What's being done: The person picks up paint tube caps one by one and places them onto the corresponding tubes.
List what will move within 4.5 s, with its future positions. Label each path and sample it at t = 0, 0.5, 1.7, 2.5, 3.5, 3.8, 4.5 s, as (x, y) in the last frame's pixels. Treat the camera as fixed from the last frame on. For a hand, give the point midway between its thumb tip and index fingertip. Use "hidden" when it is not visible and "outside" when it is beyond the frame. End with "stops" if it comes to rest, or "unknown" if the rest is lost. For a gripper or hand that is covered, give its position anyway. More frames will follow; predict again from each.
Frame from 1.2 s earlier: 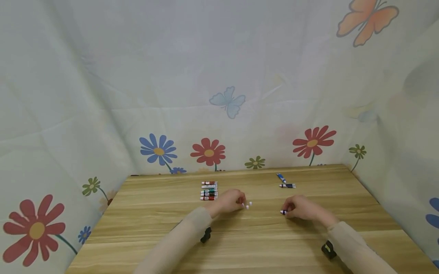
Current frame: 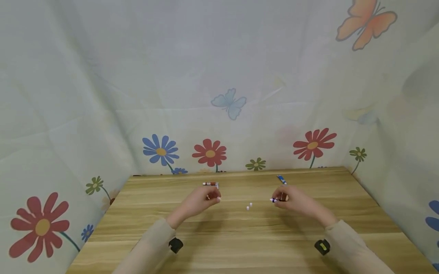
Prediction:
purple paint tube: (278, 199) (264, 201) (249, 208) (251, 213) (247, 211) (246, 209) (238, 202)
small white cap: (219, 199) (225, 193) (237, 207) (239, 212) (235, 211) (233, 210) (224, 200)
left hand: (217, 198) (223, 192) (235, 205) (237, 210) (235, 210) (233, 207) (224, 199)
right hand: (268, 200) (253, 200) (238, 209) (239, 213) (238, 207) (236, 206) (240, 203)

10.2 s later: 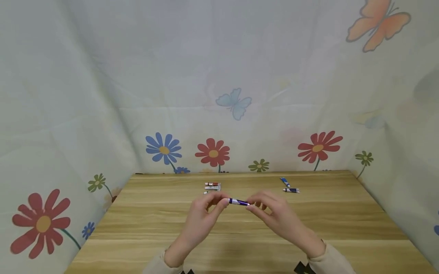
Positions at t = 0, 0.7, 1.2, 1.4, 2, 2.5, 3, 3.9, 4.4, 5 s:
purple paint tube: (240, 202) (231, 201) (218, 194) (214, 194) (215, 201) stops
small white cap: (227, 200) (220, 200) (206, 195) (204, 194) hidden hidden hidden (204, 203) stops
left hand: (226, 198) (217, 199) (205, 193) (202, 192) (204, 197) (202, 198) (200, 199) (200, 201) (200, 201) (199, 195)
right hand: (241, 205) (232, 201) (248, 194) (259, 191) (269, 190) (275, 185) (283, 178) (281, 188) (281, 189) (285, 193)

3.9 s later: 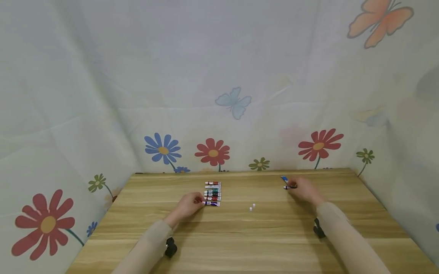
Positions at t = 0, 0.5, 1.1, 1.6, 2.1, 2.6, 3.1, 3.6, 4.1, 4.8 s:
dark blue paint tube: (291, 187) (290, 188) (293, 192) (297, 195) (297, 196) (297, 196) (297, 198) (296, 194) (286, 183) (263, 174)
small white cap: (251, 209) (251, 209) (251, 209) (251, 209) (251, 209) (251, 209) (249, 207) (244, 199) (244, 181) (240, 169)
left hand: (200, 201) (201, 201) (199, 194) (219, 191) (241, 199) (247, 208) (244, 207) (239, 198) (241, 180) (237, 169)
right hand: (281, 187) (281, 188) (285, 192) (289, 195) (289, 195) (289, 195) (289, 196) (287, 193) (275, 181) (251, 173)

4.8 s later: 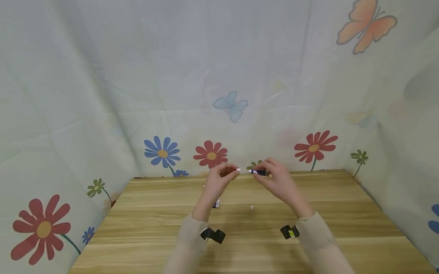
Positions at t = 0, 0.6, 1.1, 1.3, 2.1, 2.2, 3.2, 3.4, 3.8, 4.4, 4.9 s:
dark blue paint tube: (259, 172) (254, 177) (252, 180) (252, 179) (256, 180) (256, 180) (244, 176) (245, 178) (248, 180) (244, 177) (244, 180)
small white cap: (238, 170) (240, 175) (240, 178) (240, 179) (242, 180) (242, 180) (232, 176) (233, 177) (235, 180) (230, 177) (231, 179)
left hand: (235, 169) (236, 174) (237, 177) (237, 178) (239, 180) (239, 180) (228, 175) (229, 177) (232, 179) (227, 176) (228, 178)
right hand: (249, 173) (244, 178) (241, 181) (241, 181) (242, 176) (242, 176) (249, 178) (250, 179) (252, 181) (250, 179) (250, 184)

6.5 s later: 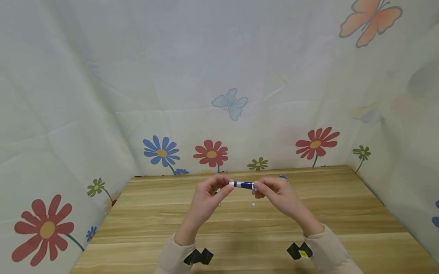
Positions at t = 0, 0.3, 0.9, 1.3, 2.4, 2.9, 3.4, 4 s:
dark blue paint tube: (244, 185) (241, 182) (239, 184) (239, 186) (220, 190) (214, 197) (212, 204) (212, 207)
small white cap: (231, 183) (228, 181) (227, 183) (228, 185) (211, 189) (205, 196) (203, 203) (204, 206)
left hand: (229, 183) (225, 181) (225, 183) (226, 184) (208, 187) (202, 194) (199, 201) (200, 205)
right hand: (249, 187) (245, 184) (244, 187) (243, 187) (224, 190) (218, 197) (215, 204) (215, 206)

